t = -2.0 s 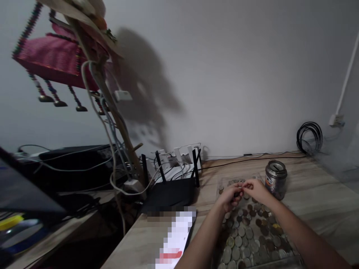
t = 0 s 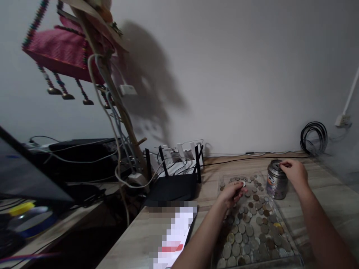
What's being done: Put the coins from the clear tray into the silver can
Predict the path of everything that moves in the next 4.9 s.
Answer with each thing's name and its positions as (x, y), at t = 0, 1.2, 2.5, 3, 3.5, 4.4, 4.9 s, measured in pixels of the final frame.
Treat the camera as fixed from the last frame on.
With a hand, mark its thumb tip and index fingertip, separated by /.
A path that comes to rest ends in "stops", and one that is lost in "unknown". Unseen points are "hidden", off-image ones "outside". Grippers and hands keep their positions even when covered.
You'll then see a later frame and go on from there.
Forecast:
silver coin: (243, 184) (279, 163) hidden hidden hidden hidden hidden
silver coin: hidden hidden (242, 181) (263, 167) (280, 164) hidden hidden
right hand: (281, 164)/(280, 164) (279, 163)/(279, 163) (271, 166)/(267, 164) (265, 169)/(263, 170) (280, 163)/(280, 164) (254, 178)/(250, 179) (282, 164)/(281, 164)

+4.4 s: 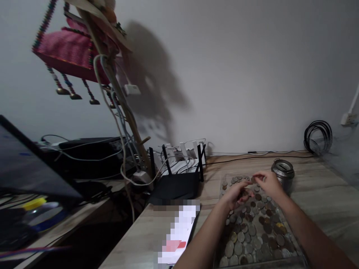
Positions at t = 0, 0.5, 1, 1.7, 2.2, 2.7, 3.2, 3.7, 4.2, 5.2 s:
handful of coins: (242, 194) (236, 190) (237, 190) (235, 189) (235, 189) hidden hidden hidden hidden hidden
dark coin: hidden hidden hidden hidden hidden hidden (257, 170) (284, 163) hidden hidden
left hand: (249, 183)/(255, 183) (240, 181)/(245, 180) (238, 175)/(248, 178) (237, 176)/(246, 178) (236, 176)/(243, 178) (232, 171)/(245, 174) (238, 172)/(250, 176) (246, 185)/(246, 184) (251, 205)/(247, 198) (258, 224)/(253, 213)
right hand: (256, 178)/(252, 178) (285, 163)/(284, 164) (246, 187)/(243, 187) (280, 162)/(279, 162) (286, 163)/(286, 166) (247, 187)/(242, 185) (263, 172)/(258, 171) (287, 163)/(285, 164) (250, 194)/(247, 189) (289, 256)/(285, 247)

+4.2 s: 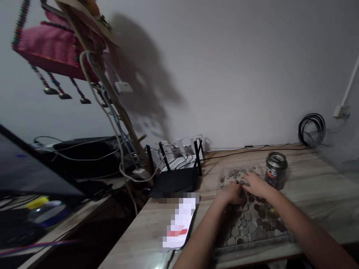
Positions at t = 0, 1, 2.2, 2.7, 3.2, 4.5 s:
handful of coins: hidden hidden (242, 182) (237, 188) (239, 187) (242, 184)
left hand: (246, 196)/(242, 189) (253, 212)/(248, 203) (241, 175)/(248, 178) (242, 179)/(245, 177) (245, 179)/(246, 178) (247, 182)/(249, 179)
right hand: (245, 186)/(243, 181) (280, 237)/(277, 230) (244, 183)/(238, 180) (242, 179)/(238, 179) (277, 154)/(280, 156) unknown

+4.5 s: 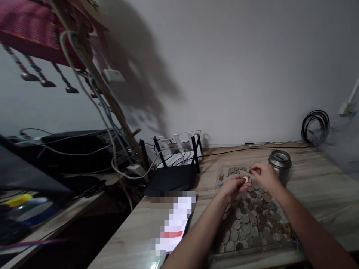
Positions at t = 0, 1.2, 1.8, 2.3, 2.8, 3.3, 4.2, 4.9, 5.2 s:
silver coin: (246, 179) (279, 152) hidden hidden hidden hidden hidden hidden hidden
left hand: (247, 180)/(250, 178) (244, 179)/(245, 174) (240, 173)/(245, 174) (238, 169)/(247, 172) (245, 173)/(250, 178) (255, 212)/(256, 206) (262, 239)/(265, 227) (257, 244)/(263, 239) (258, 242)/(260, 231)

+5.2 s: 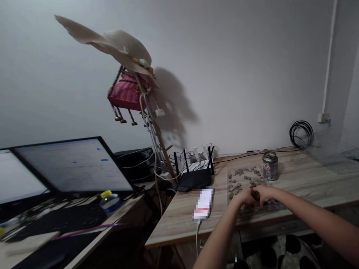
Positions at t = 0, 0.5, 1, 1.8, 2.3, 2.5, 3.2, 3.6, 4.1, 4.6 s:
dark coin: hidden hidden hidden (245, 158) (268, 154) (267, 153) hidden hidden hidden hidden
left hand: (256, 206)/(257, 202) (248, 210)/(253, 209) (248, 210)/(251, 207) (240, 166)/(242, 169) (240, 172)/(239, 169) (239, 172)/(240, 170) (240, 171)/(243, 168) (244, 170)/(246, 168) (241, 172)/(244, 171) (242, 174)/(242, 169)
right hand: (262, 209)/(254, 199) (263, 212)/(260, 207) (263, 208)/(260, 207) (247, 158)/(246, 159) (269, 154)/(269, 154) (268, 154)/(269, 154) (259, 153)/(258, 153) (243, 171)/(242, 173) (271, 153)/(270, 154) (242, 172)/(239, 172)

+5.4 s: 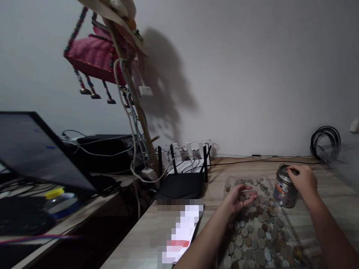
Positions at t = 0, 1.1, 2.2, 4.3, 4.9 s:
left hand: (245, 185)/(251, 188) (242, 182)/(249, 185) (241, 176)/(252, 182) (270, 244)/(270, 239) (258, 209)/(260, 210)
right hand: (289, 168)/(289, 168) (292, 169)/(290, 168) (293, 169)/(291, 169) (285, 247)/(285, 249) (273, 229)/(270, 232)

